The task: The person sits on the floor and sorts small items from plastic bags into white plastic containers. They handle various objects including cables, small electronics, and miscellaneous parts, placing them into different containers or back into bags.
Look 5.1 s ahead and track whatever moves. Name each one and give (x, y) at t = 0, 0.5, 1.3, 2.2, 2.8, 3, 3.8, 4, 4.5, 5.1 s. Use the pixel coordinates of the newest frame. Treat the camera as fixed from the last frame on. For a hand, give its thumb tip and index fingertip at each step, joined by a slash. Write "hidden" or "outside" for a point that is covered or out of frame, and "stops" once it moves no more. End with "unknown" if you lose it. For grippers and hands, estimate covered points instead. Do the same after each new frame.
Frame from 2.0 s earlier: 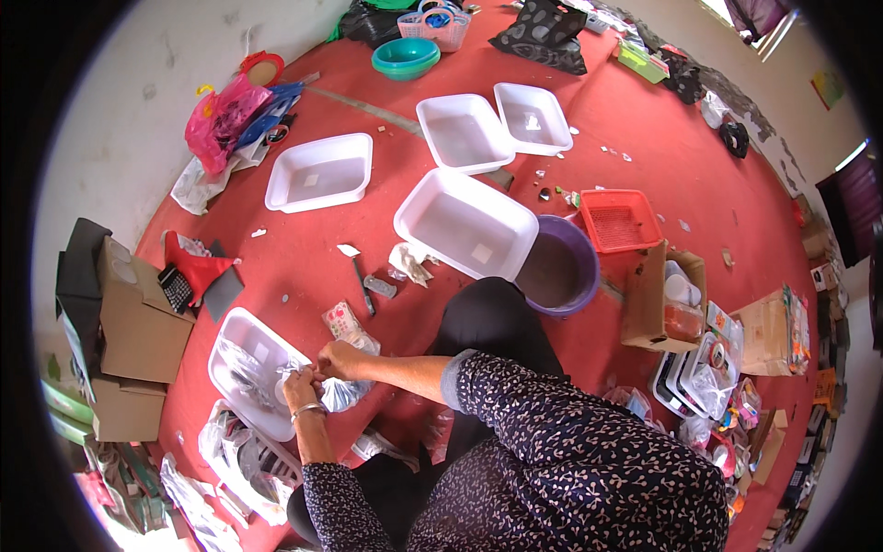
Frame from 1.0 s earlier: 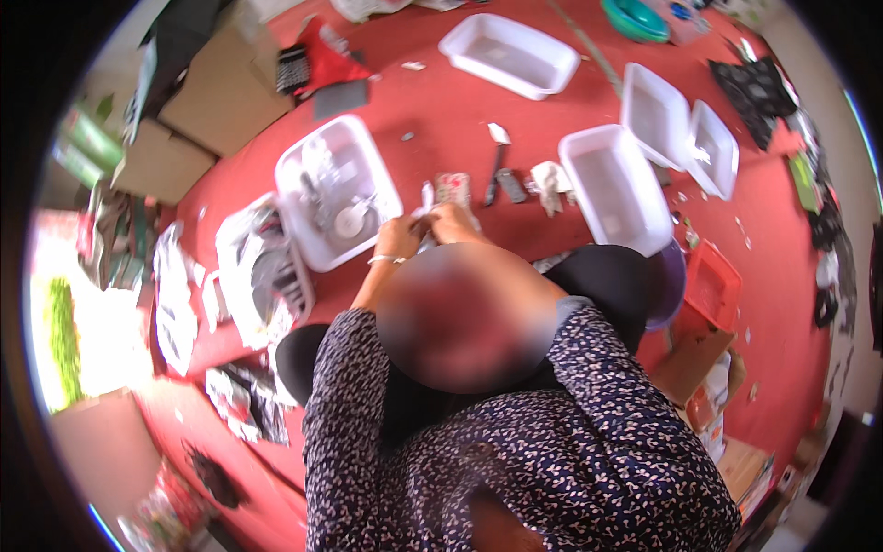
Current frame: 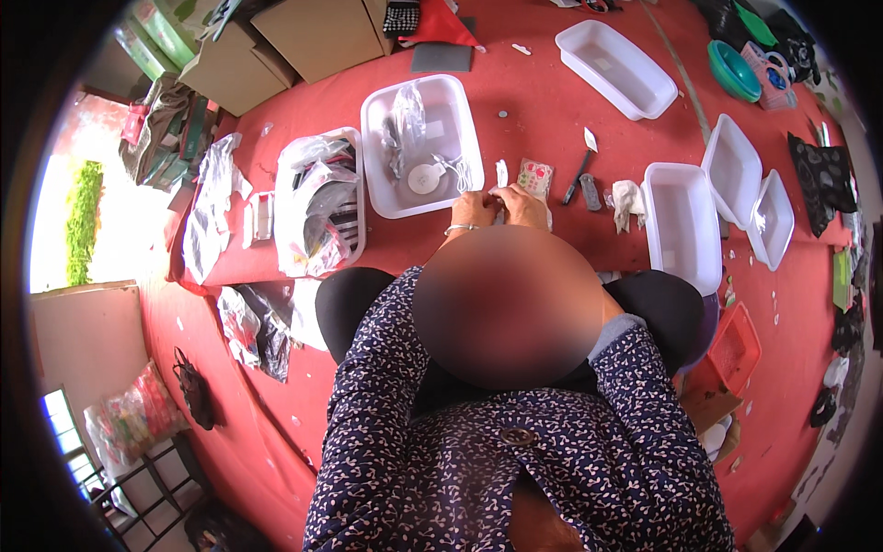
clear plastic bag of dark cables: hidden hidden (510, 235) (506, 205) (499, 206) (506, 199) (498, 214) (501, 214) (515, 205) (511, 207)
left hand: (500, 202)/(490, 205) (500, 200)/(491, 206) (501, 212)/(499, 209) (497, 211)/(495, 210) (493, 210)/(490, 214) (495, 208)/(493, 213) (499, 209)/(498, 214) (500, 209)/(498, 213) (504, 216)/(501, 215) (508, 220)/(506, 218)
right hand: (505, 201)/(499, 194) (508, 199)/(503, 196) (512, 211)/(508, 203) (513, 212)/(517, 210) (511, 209)/(513, 207) (510, 208)/(514, 197) (511, 206)/(504, 200) (514, 206)/(509, 202) (520, 222)/(516, 220) (522, 227)/(519, 224)

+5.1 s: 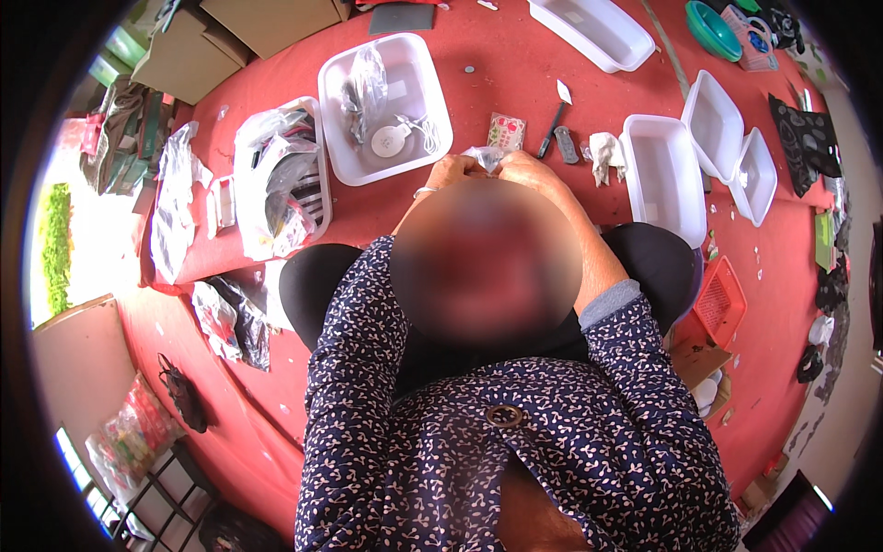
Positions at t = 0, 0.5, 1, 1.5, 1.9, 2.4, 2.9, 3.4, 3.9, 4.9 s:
clear plastic bag of dark cables: (484, 163) (484, 162) (477, 166) (485, 167) (474, 176) (485, 135) (441, 150) (420, 145) (431, 151) (233, 205)
left hand: (482, 177)/(480, 175) (480, 174)/(478, 176) (454, 167)/(454, 170) (478, 182)/(466, 166) (461, 170)/(460, 164) (439, 126)/(445, 92) (392, 150)/(383, 126) (390, 141)/(412, 129) (403, 148)/(429, 144) (210, 238)/(225, 213)
right hand: (498, 184)/(494, 180) (494, 177)/(491, 169) (496, 176)/(498, 169) (559, 123)/(552, 126) (537, 130)/(536, 134) (543, 109)/(519, 119) (475, 122)/(438, 129) (446, 113)/(428, 116) (443, 109)/(456, 85) (536, 108)/(510, 115)

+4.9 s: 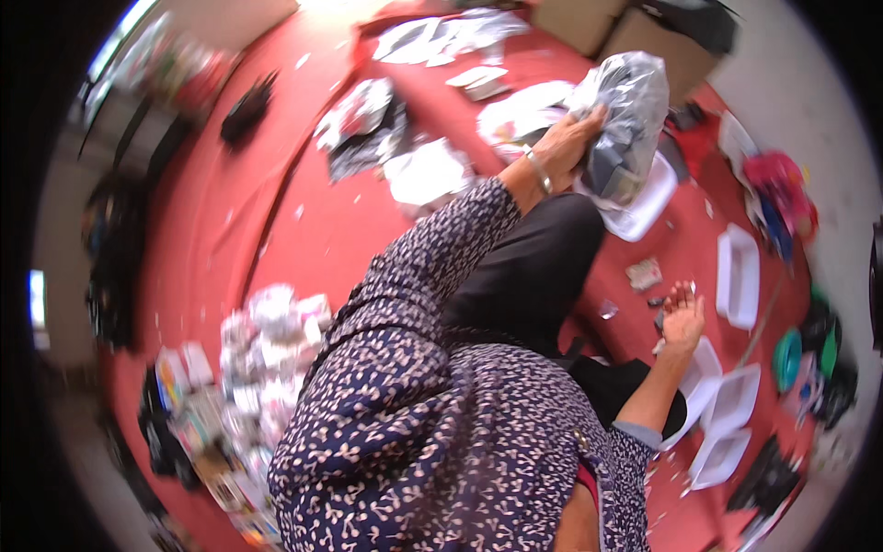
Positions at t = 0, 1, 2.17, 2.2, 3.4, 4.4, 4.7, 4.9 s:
clear plastic bag of dark cables: (621, 127) (285, 263) (282, 267) (284, 267) (284, 305) hidden hidden hidden
left hand: (591, 107)/(603, 115) (281, 265)/(281, 282) (273, 284)/(285, 289) (277, 284)/(288, 289) (274, 303)/(271, 306) (530, 127)/(533, 126) (519, 108)/(522, 103) (492, 128)/(487, 115)
right hand: (691, 292)/(678, 279) (648, 277)/(642, 276) (663, 302)/(659, 292) (662, 302)/(659, 291) (647, 280)/(641, 278) (650, 279)/(644, 274) stops

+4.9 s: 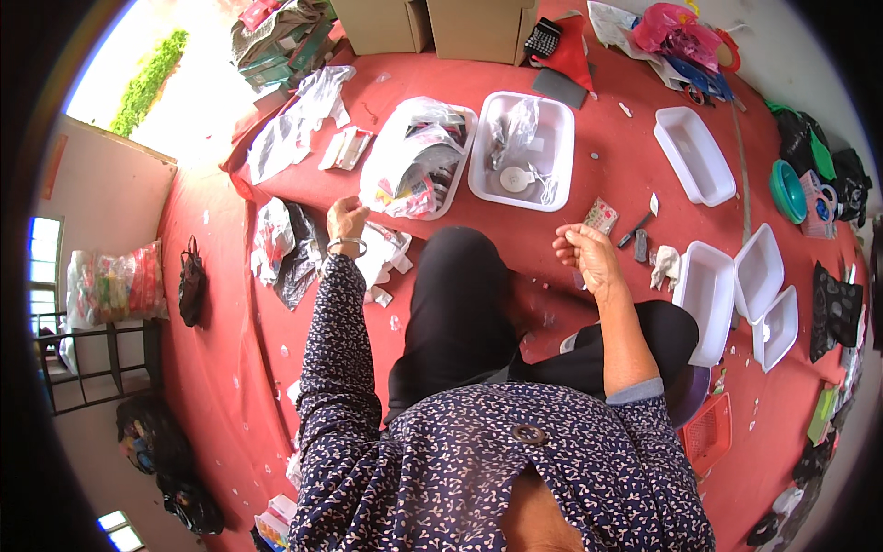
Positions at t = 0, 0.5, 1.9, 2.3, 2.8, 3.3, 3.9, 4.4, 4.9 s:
white tray filled with packaged goods: (419, 159) (419, 159) (419, 159) (419, 159) (419, 159) (419, 159) (417, 161) (418, 161) (390, 183)
empty translucent white plastic bag: hidden hidden (623, 198) (608, 228) (587, 231) (582, 233) (577, 234) (574, 235) (567, 235)
left hand: (362, 208)/(354, 198) (363, 186)/(354, 195) (600, 254)/(605, 242) (369, 239)/(374, 240) (415, 229)/(414, 220) (401, 220)/(408, 215) (422, 225)/(425, 221) (435, 209)/(434, 204) (379, 240)/(378, 238)
right hand: (570, 233)/(562, 234) (606, 253)/(598, 255) (630, 219)/(610, 214) (629, 220)/(625, 224) (605, 226)/(598, 230) (597, 231)/(591, 235) (590, 232)/(586, 236) (586, 236)/(584, 240) (579, 234)/(578, 238)

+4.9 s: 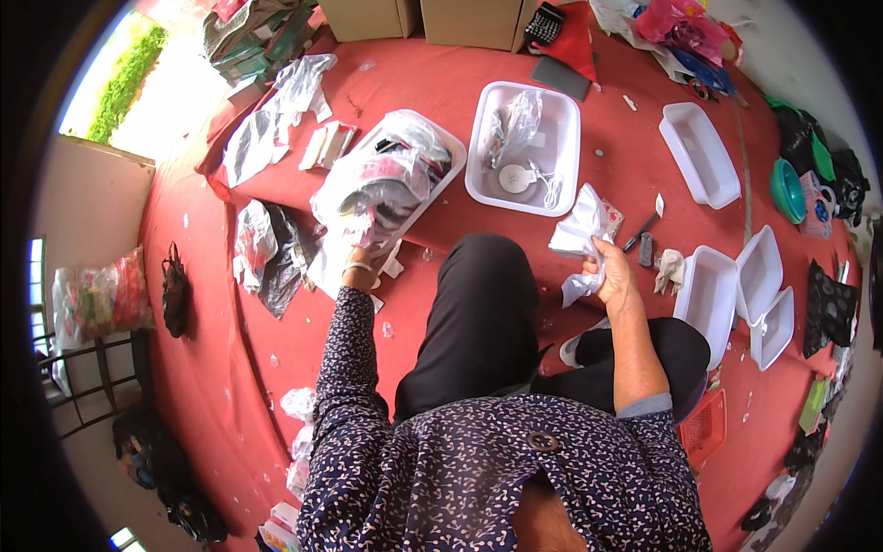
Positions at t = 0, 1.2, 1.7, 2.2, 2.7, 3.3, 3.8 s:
white tray filled with packaged goods: (389, 179) (350, 285) (284, 365) (324, 385) (331, 396) (315, 384) (307, 386)
empty translucent white plastic bag: (581, 237) (572, 236) (574, 226) (581, 225) (590, 239) (599, 241) (583, 227)
left hand: (378, 240)/(376, 237) (358, 287)/(366, 285) (322, 362)/(327, 357) (379, 381)/(382, 376) (386, 385)/(386, 377) (352, 387)/(361, 377) (345, 344)/(352, 339)
right hand: (594, 237)/(591, 241) (582, 219)/(575, 222) (583, 209)/(581, 214) (588, 213)/(587, 217) (597, 227)/(591, 228) (606, 238)/(602, 238) (599, 224)/(591, 224)

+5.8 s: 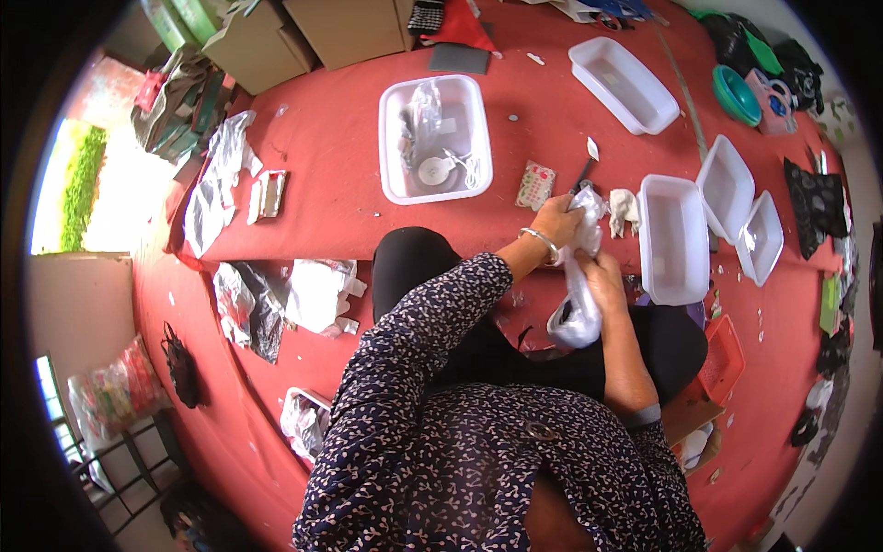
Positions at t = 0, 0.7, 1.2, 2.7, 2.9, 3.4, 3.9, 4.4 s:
empty translucent white plastic bag: (581, 265) (506, 142) (394, 140) (448, 152) stops
left hand: (581, 211)/(583, 210) (445, 113)/(436, 114) (347, 132)/(336, 140) (516, 172)/(559, 187) (485, 111)/(518, 116) (515, 136)/(515, 144) (526, 144)/(526, 150) (525, 146)/(526, 154)
right hand: (575, 251)/(569, 257) (613, 200)/(614, 203) (510, 283)/(509, 279) (516, 209)/(526, 177) (570, 196)/(579, 189) (615, 212)/(609, 220) (549, 228)/(546, 216) (626, 215)/(643, 215)

